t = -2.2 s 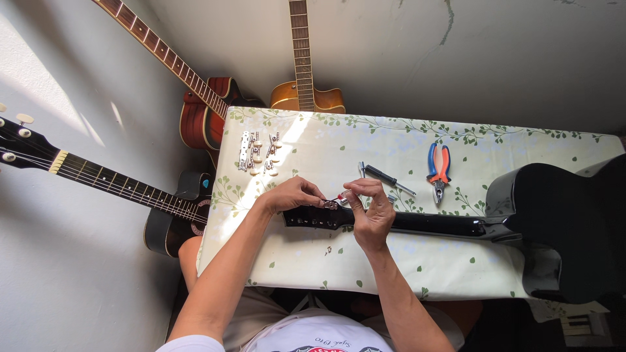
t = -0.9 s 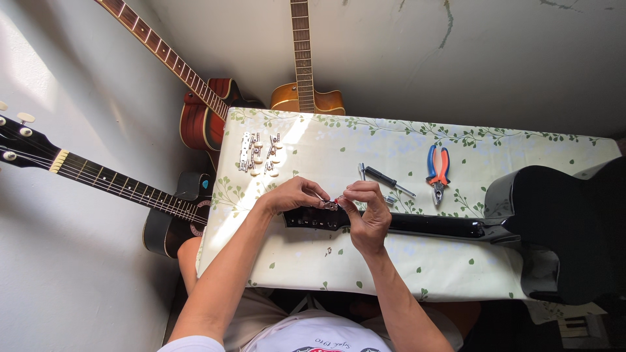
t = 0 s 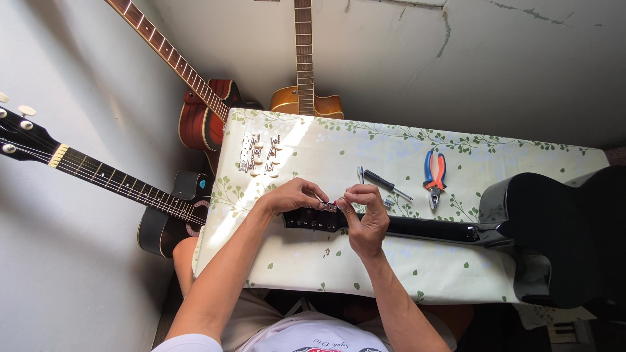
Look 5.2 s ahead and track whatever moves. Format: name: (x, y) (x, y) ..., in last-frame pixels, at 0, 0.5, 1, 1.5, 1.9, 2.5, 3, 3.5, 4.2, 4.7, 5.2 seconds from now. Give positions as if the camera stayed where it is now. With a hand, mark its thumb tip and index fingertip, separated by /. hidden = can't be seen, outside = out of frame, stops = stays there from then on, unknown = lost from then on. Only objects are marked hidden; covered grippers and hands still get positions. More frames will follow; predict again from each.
small red-handled screwdriver: (341, 200) (342, 199) (341, 198) (342, 196) (344, 199) (343, 198) (344, 199) (353, 206) (367, 244) stops
left hand: (323, 208)/(328, 199) (323, 209)/(328, 200) (323, 209)/(327, 200) (323, 209)/(328, 200) (322, 209)/(327, 200) (322, 209)/(327, 200) (322, 209)/(327, 200) (324, 209)/(327, 202) (323, 212)/(324, 206) (322, 206)/(322, 204) (322, 248)/(323, 243)
right hand: (339, 200)/(345, 196) (339, 199)/(347, 195) (337, 201)/(346, 195) (343, 196)/(345, 190) (346, 195)/(351, 192) (347, 195)/(349, 192) (344, 199)/(349, 195) (371, 199)/(371, 194) (379, 221)/(376, 217) stops

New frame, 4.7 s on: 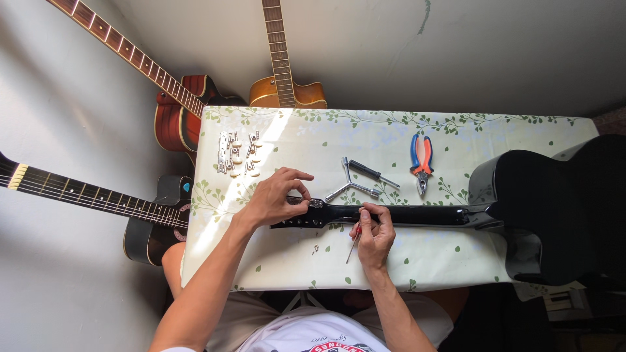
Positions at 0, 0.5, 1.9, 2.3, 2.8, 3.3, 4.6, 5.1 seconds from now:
small red-handled screwdriver: (356, 236) (355, 234) (348, 182) (340, 192) stops
left hand: (307, 204)/(307, 202) (310, 247)/(311, 242) (321, 202)/(305, 202) (322, 201)/(305, 202) (322, 201)/(304, 204) (321, 201)/(314, 198) (321, 205)/(312, 205) (321, 203)/(310, 207)
right hand: (366, 211)/(364, 207) (366, 211)/(364, 205) (361, 175)/(348, 168) (353, 179)/(347, 183) (336, 197)/(336, 192) (343, 198)/(342, 192) (336, 184)/(327, 202) (333, 200)/(339, 210)

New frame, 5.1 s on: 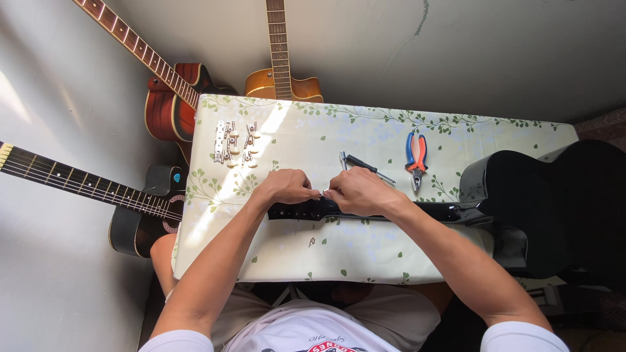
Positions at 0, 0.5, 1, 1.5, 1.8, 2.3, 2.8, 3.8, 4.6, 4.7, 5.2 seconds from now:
right hand: (333, 192)/(338, 202) (336, 196)/(346, 203) (338, 188)/(333, 183) (329, 187)/(343, 176) (334, 187)/(342, 183) (342, 184)/(349, 179) (338, 193)/(339, 188) (335, 191)/(335, 186) (332, 193)/(335, 183) (335, 192)/(337, 184) (339, 188)/(342, 182)

